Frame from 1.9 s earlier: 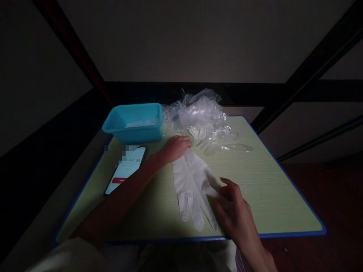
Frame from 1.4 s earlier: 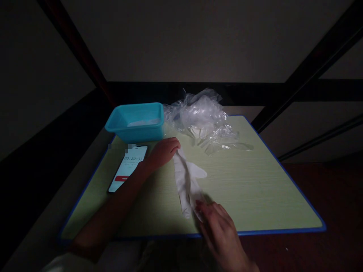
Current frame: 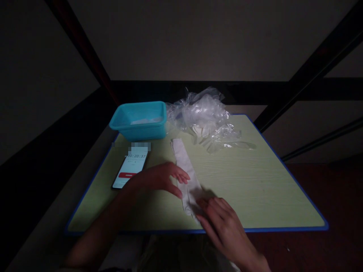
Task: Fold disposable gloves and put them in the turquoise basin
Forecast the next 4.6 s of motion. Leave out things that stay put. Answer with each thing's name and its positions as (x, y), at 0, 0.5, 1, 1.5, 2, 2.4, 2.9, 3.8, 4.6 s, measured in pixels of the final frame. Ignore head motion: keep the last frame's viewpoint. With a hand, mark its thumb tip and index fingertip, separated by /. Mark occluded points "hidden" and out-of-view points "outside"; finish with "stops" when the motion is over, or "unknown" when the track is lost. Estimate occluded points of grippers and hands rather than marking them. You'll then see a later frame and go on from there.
white disposable glove: (188, 174) (187, 183) (186, 185) (190, 184) (188, 178) (185, 165) (189, 121) (189, 187) (189, 172)
left hand: (184, 191)/(190, 179) (193, 163)/(184, 147) (193, 163)/(182, 146) (186, 152)/(181, 142) (174, 145)/(176, 140) (176, 131)/(179, 131) (185, 90)/(188, 86) (208, 246)/(209, 246) (189, 158)/(195, 152)
right hand: (199, 214)/(193, 204) (186, 208)/(187, 178) (187, 211)/(188, 178) (211, 198)/(203, 175) (205, 201)/(198, 184) (204, 200)/(196, 183) (205, 186)/(198, 175) (207, 190)/(197, 184) (207, 192)/(198, 187)

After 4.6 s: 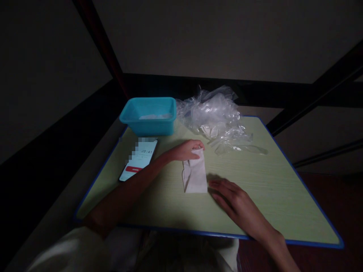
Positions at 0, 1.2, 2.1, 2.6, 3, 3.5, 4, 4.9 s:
white disposable glove: (196, 172) (200, 164) (200, 167) (196, 168) (196, 165) (212, 187) (204, 180) (207, 177)
left hand: (196, 158)/(203, 152) (203, 179)/(203, 159) (201, 182)/(202, 158) (197, 176)/(203, 170) (193, 192)/(200, 180) (205, 179)/(202, 179) (198, 165)/(198, 162) (197, 171)/(203, 157)
right hand: (214, 194)/(204, 189) (206, 204)/(197, 196) (206, 196)/(201, 195) (207, 192)/(201, 194) (204, 188)/(200, 188) (228, 173)/(218, 164) (207, 161)/(207, 156) (211, 158)/(211, 153)

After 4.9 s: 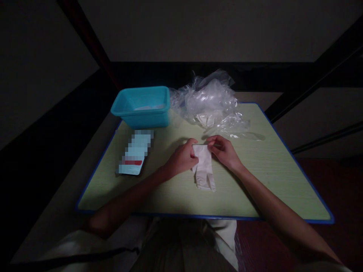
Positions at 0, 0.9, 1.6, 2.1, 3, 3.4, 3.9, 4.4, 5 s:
white disposable glove: (203, 165) (205, 167) (205, 165) (207, 176) (205, 178) (211, 185) (211, 185) (212, 184) (205, 181)
left hand: (193, 160)/(199, 146) (195, 162)/(202, 151) (199, 163)/(200, 144) (199, 165)/(203, 167) (196, 172)/(202, 181) (213, 194)/(218, 173) (211, 210)/(221, 184) (211, 217)/(224, 185) (202, 184)/(208, 158)
right hand: (207, 147)/(207, 142) (203, 159)/(203, 137) (204, 162)/(201, 139) (214, 167)/(210, 162) (215, 194)/(206, 192) (232, 185)/(220, 181) (228, 186)/(217, 179) (224, 172)/(215, 171) (205, 178)/(211, 173)

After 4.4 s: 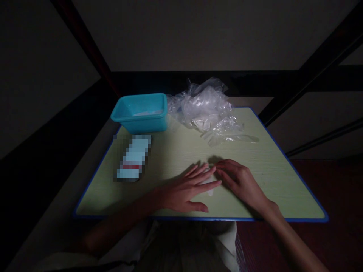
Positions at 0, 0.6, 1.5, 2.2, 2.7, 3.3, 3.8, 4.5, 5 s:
white disposable glove: (209, 186) (202, 183) (200, 170) (194, 172) (197, 175) (199, 173) (199, 165) (218, 160) (252, 153)
turquoise plastic basin: (141, 113) (141, 113) (141, 113) (141, 113) (141, 113) (141, 113) (141, 113) (139, 107) (182, 143)
left hand: (208, 218)/(220, 187) (199, 186)/(204, 160) (194, 161)/(194, 163) (188, 156)/(185, 168) (192, 156)/(183, 171) (194, 156)/(189, 172) (153, 121)/(150, 123) (145, 116)/(140, 117) (186, 158)/(182, 162)
right hand: (220, 173)/(212, 172) (202, 180)/(208, 174) (205, 161)/(200, 162) (204, 161)/(202, 161) (202, 167)/(205, 163) (201, 166)/(199, 164) (202, 159)/(202, 158) (220, 156)/(219, 154) (250, 151)/(250, 146)

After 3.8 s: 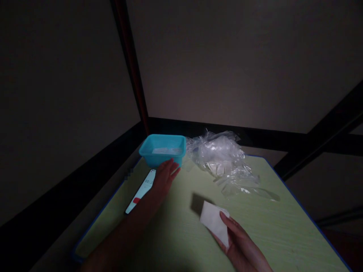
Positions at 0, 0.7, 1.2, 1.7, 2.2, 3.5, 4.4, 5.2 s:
white disposable glove: (214, 221) (236, 219) (275, 220) (275, 217) (231, 197) (189, 196) (187, 194) (182, 197)
turquoise plastic basin: (163, 150) (166, 149) (199, 191) (208, 203) (208, 195) (205, 201) (208, 204) (208, 205)
left hand: (174, 161)/(172, 164) (170, 158)/(166, 159) (204, 211)/(198, 213) (226, 244)/(218, 237) (199, 202)/(200, 197) (190, 179)/(197, 173) (187, 179)/(198, 174) (185, 182)/(197, 173)
right hand: (219, 215)/(217, 212) (238, 217)/(236, 211) (271, 217)/(271, 209) (273, 210)/(270, 201) (232, 185)/(233, 180) (192, 190)/(194, 188) (199, 197)/(195, 193) (191, 207)/(182, 202)

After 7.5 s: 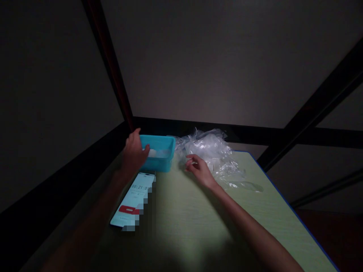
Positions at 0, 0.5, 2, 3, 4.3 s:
white disposable glove: (212, 164) (212, 164) (217, 172) (209, 183) (200, 242)
left hand: (149, 145)/(143, 131) (209, 184)/(215, 183) (186, 163)/(188, 169) (208, 193)/(211, 198) (192, 194)/(193, 186)
right hand: (187, 163)/(184, 159) (220, 181)/(216, 178) (237, 173)/(234, 168) (217, 197)/(219, 176) (190, 245)/(193, 232)

